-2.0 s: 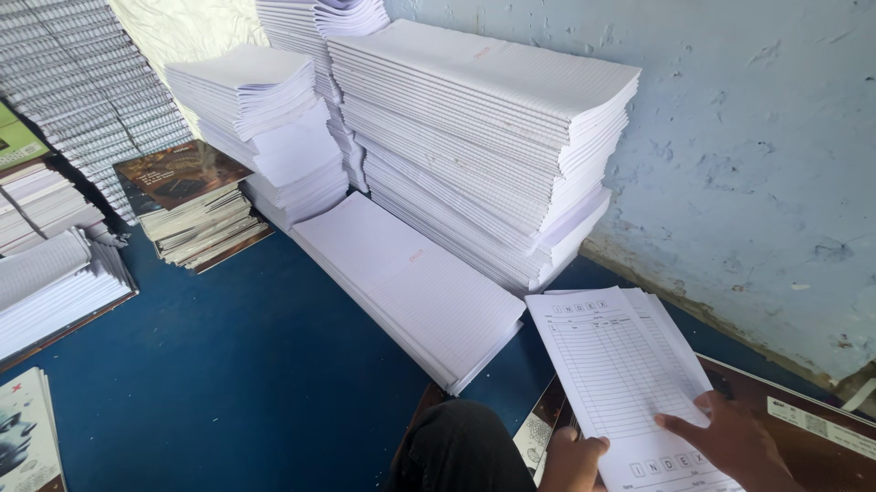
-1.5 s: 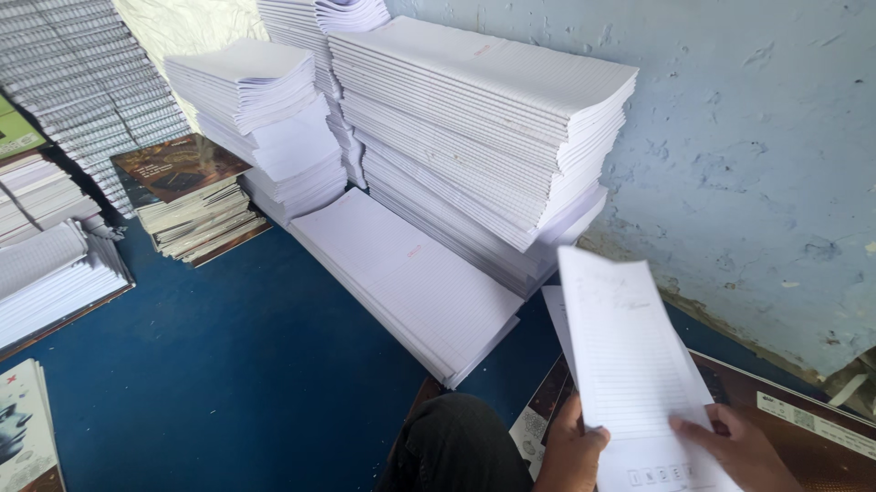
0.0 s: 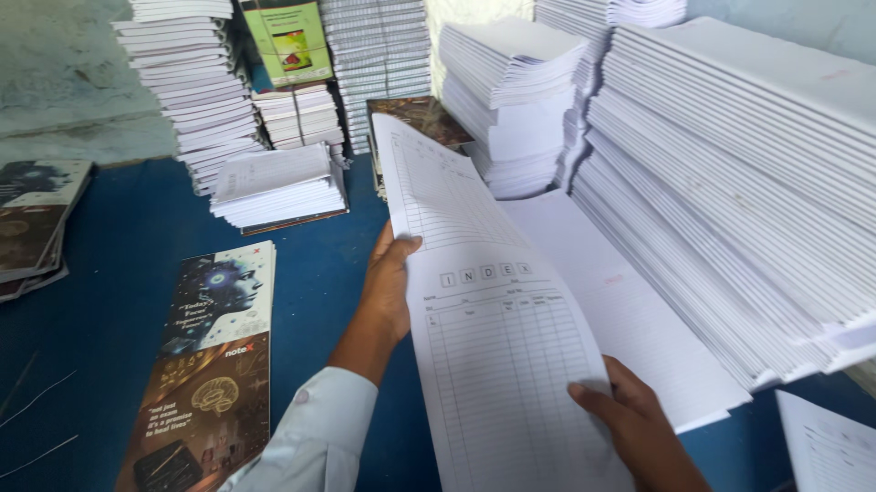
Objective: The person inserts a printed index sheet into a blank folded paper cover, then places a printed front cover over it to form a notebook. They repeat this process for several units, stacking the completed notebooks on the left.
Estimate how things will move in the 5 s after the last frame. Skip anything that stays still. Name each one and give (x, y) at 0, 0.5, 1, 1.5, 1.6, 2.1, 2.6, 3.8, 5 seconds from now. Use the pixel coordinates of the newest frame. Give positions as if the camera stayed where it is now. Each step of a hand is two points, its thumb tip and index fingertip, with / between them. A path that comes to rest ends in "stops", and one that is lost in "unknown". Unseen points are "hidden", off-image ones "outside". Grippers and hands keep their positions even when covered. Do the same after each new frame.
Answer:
bunch of folded index sheets: (490, 307) (437, 332) (436, 338) (439, 333) (438, 332) (431, 331) (431, 330) (438, 334) (409, 344)
left hand: (420, 240)/(416, 208) (391, 302)/(392, 295) (408, 415)/(406, 405) (407, 401)/(405, 378) (411, 404)/(412, 389) (459, 379)/(462, 402) (459, 379)/(465, 389) (453, 378)/(457, 382) (292, 451)/(288, 457)
right hand: (571, 383)/(574, 370) (497, 388)/(510, 375) (492, 383)/(499, 377) (497, 390)/(502, 383) (497, 389)/(500, 382) (471, 380)/(481, 369) (475, 385)/(483, 370) (483, 378)/(493, 395) (520, 393)/(527, 376)

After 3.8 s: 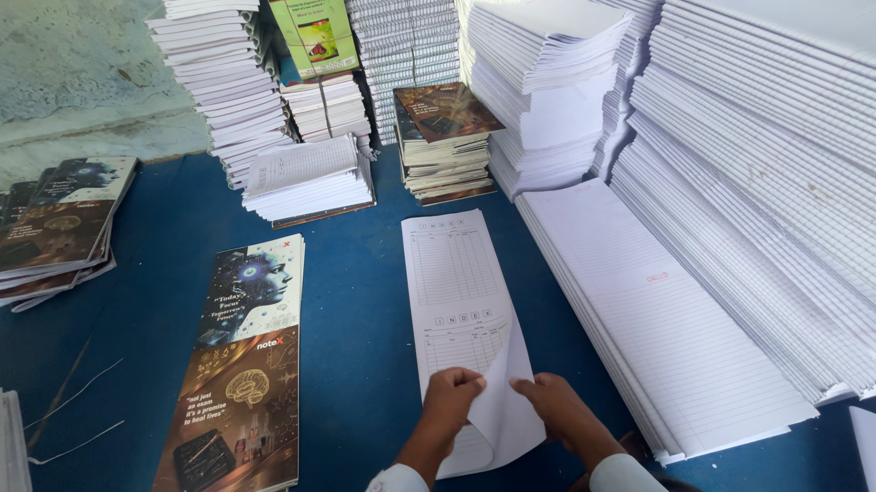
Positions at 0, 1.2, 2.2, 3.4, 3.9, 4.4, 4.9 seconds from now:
bunch of folded index sheets: (465, 332) (434, 342) (428, 348) (417, 346) (429, 347) stops
left hand: (482, 380)/(486, 384) (317, 449)/(314, 454) (343, 458)/(329, 424) (430, 490)/(424, 428) (425, 482)/(423, 429) outside/(426, 425) (433, 478)/(437, 424)
right hand: (514, 380)/(524, 397) (553, 396)/(560, 378) (548, 410)/(551, 367) (503, 443)/(531, 388) (500, 446)/(529, 390) stops

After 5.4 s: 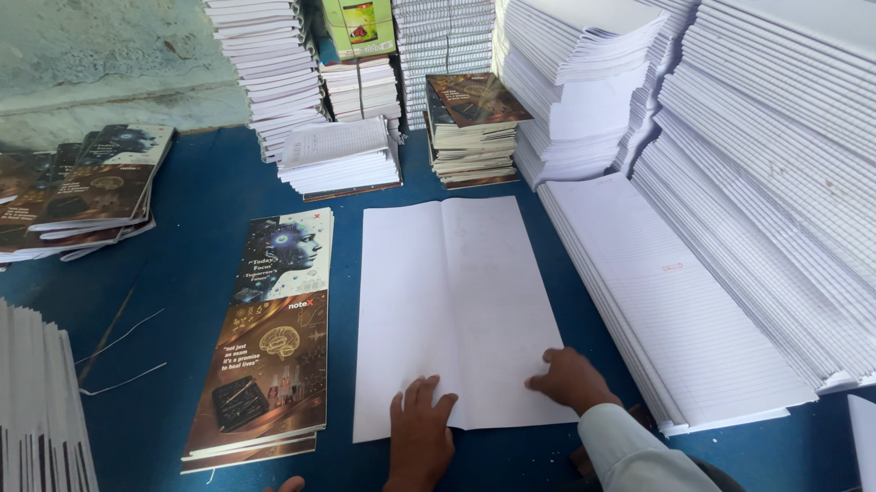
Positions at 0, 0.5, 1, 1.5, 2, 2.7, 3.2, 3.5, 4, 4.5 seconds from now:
left hand: (441, 430)/(453, 396) (437, 428)/(450, 404) (451, 443)/(467, 407) (443, 406)/(435, 388) (376, 403)/(368, 394) (377, 396)/(364, 384) (396, 383)/(382, 368) (404, 379)/(400, 369) (383, 354)/(387, 365) (388, 356)/(387, 369)
right hand: (527, 385)/(548, 360) (610, 326)/(631, 316) (614, 339)/(633, 321) (502, 385)/(506, 363) (442, 438)/(442, 411) (425, 444)/(434, 418) (427, 420)/(432, 422) (424, 430)/(436, 408) (406, 459)/(426, 436) (518, 331)/(533, 322)

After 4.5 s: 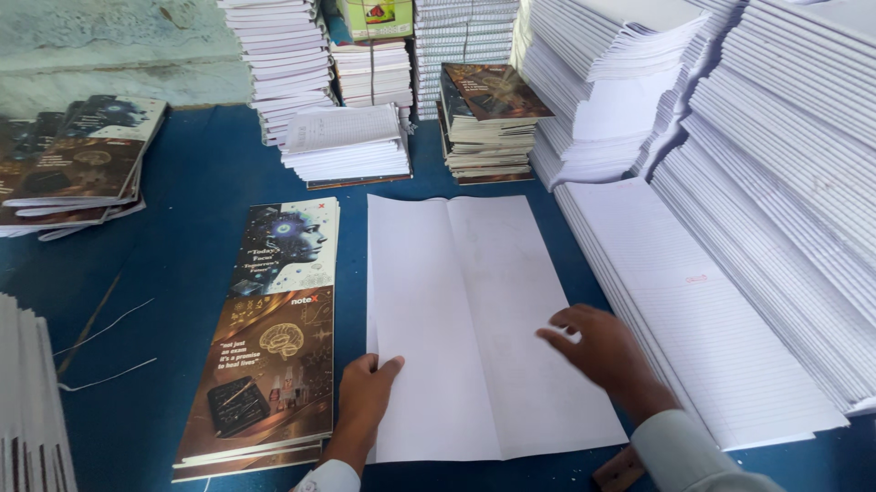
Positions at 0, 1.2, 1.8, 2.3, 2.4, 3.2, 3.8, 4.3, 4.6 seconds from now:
single folded index sheet: (474, 320) (477, 322) (473, 331) (468, 340) (468, 342) (457, 334) (428, 323) (415, 322) (422, 323)
folded section of ruled pages: (691, 292) (684, 297) (675, 305) (664, 315) (658, 315) (593, 297) (500, 315) (487, 320) (488, 319)
left hand: (400, 358)/(397, 371) (397, 355)/(397, 366) (391, 374)/(385, 382) (383, 398)/(367, 397) (379, 397)/(364, 394) (377, 349)/(372, 336) (381, 339)/(369, 314) (390, 345)/(378, 318) (409, 352)/(403, 324)
right hand: (542, 337)/(555, 328) (636, 340)/(654, 341) (678, 337)/(745, 352) (669, 348)/(726, 365) (678, 345)/(716, 362) (633, 315)/(630, 303) (531, 330)/(530, 325) (515, 335)/(515, 331) (512, 336)/(513, 333)

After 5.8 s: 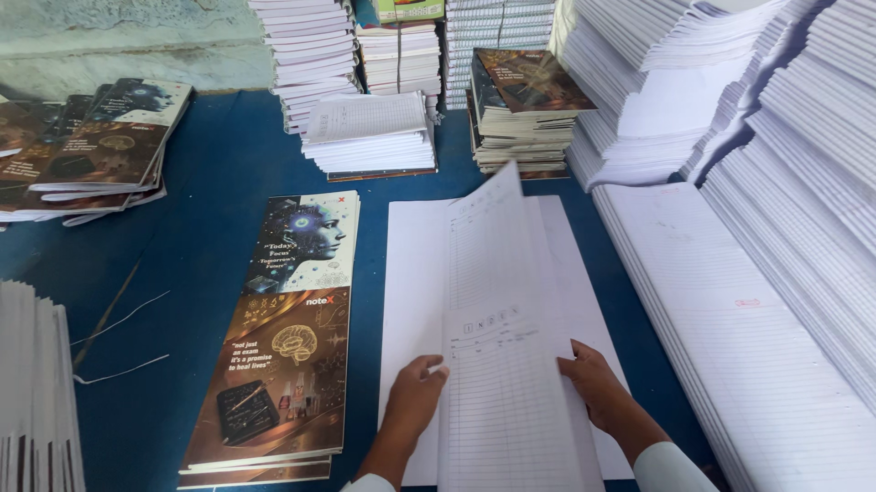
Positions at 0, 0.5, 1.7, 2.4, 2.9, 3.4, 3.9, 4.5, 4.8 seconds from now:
single folded index sheet: (501, 335) (499, 338) (489, 301) (489, 301) (490, 303) (485, 306) (510, 308) stops
folded section of ruled pages: (547, 335) (527, 338) (502, 300) (502, 300) (503, 302) (501, 304) hidden hidden hidden
left hand: (445, 366)/(439, 360) (445, 370)/(435, 364) (412, 308)/(435, 316) (411, 308)/(433, 309) (416, 310)/(433, 314) (436, 323)/(446, 319) (452, 332)/(457, 327) (458, 331)/(463, 326) (431, 307)/(446, 308)
right hand: (547, 362)/(545, 359) (531, 347)/(533, 346) (543, 344)/(531, 336) (542, 344)/(532, 336) (545, 346)/(535, 341) (543, 349)/(531, 342) (548, 351)/(551, 334) (559, 300)/(562, 286) (562, 300)/(559, 284)

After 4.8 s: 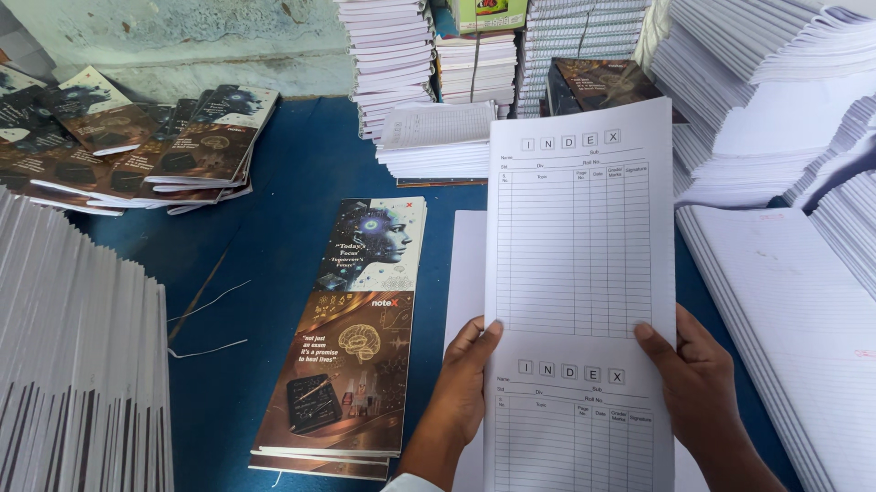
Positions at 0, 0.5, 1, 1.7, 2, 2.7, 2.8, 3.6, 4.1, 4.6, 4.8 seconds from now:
single folded index sheet: (580, 335) (572, 337) (574, 336) (553, 323) (565, 318) (587, 331) (588, 332) (604, 333) (608, 337) (609, 347) (619, 365)
printed noteX notebook cover: (352, 310) (352, 310) (352, 310) (352, 310) (352, 310) (351, 307) (353, 307) (375, 309) (445, 318) (514, 313) (559, 320)
left hand: (501, 322)/(514, 323) (524, 351)/(523, 337) (521, 349)/(522, 338) (506, 338)/(507, 326) (468, 315)/(486, 321) (413, 377)/(366, 345) (409, 375)/(373, 353) (368, 308)/(368, 312) (473, 348)/(473, 344) (532, 377)/(532, 375) (568, 404)/(566, 401)
right hand: (643, 328)/(639, 309) (637, 328)/(644, 295) (614, 353)/(609, 356) (603, 356)/(602, 349) (611, 350)/(607, 341) (629, 349)/(621, 337) (630, 349)/(624, 339) (646, 347)/(639, 335) (648, 348)/(643, 337) (646, 357)/(645, 347) (642, 357)/(644, 348)

